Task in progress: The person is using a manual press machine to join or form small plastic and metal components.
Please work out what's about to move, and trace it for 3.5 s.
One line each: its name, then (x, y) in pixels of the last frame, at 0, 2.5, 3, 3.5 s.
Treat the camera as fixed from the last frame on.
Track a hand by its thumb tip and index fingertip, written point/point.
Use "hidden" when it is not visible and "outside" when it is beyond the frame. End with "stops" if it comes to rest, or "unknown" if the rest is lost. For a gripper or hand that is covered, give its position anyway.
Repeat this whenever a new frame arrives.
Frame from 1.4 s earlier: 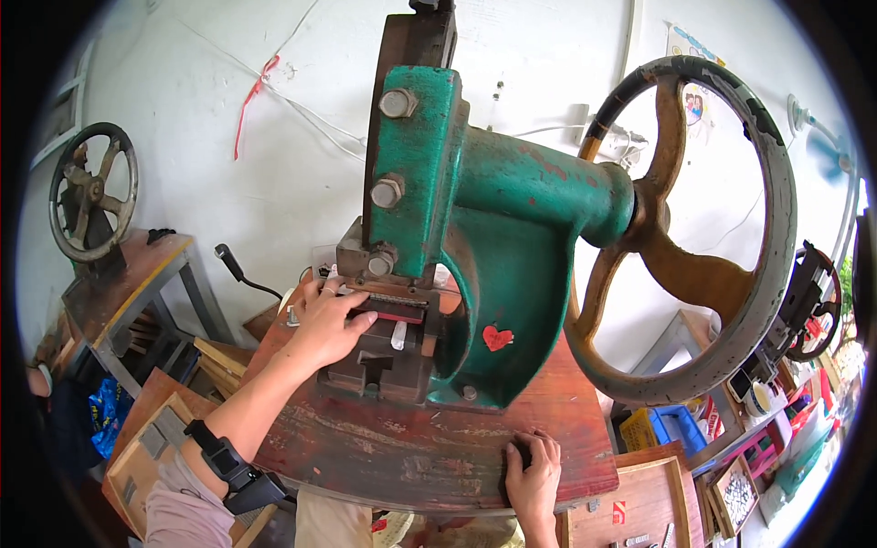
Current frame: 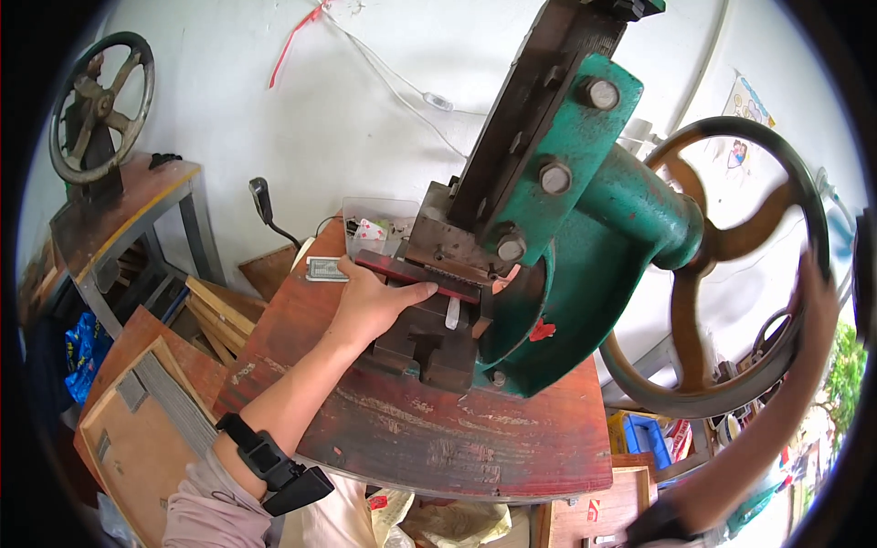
dark red plastic strip: (415, 278) (420, 286) (366, 400) (366, 400)
left hand: (425, 286)/(367, 259) (397, 302)/(376, 262) (400, 296)/(390, 265) (433, 284)/(420, 262)

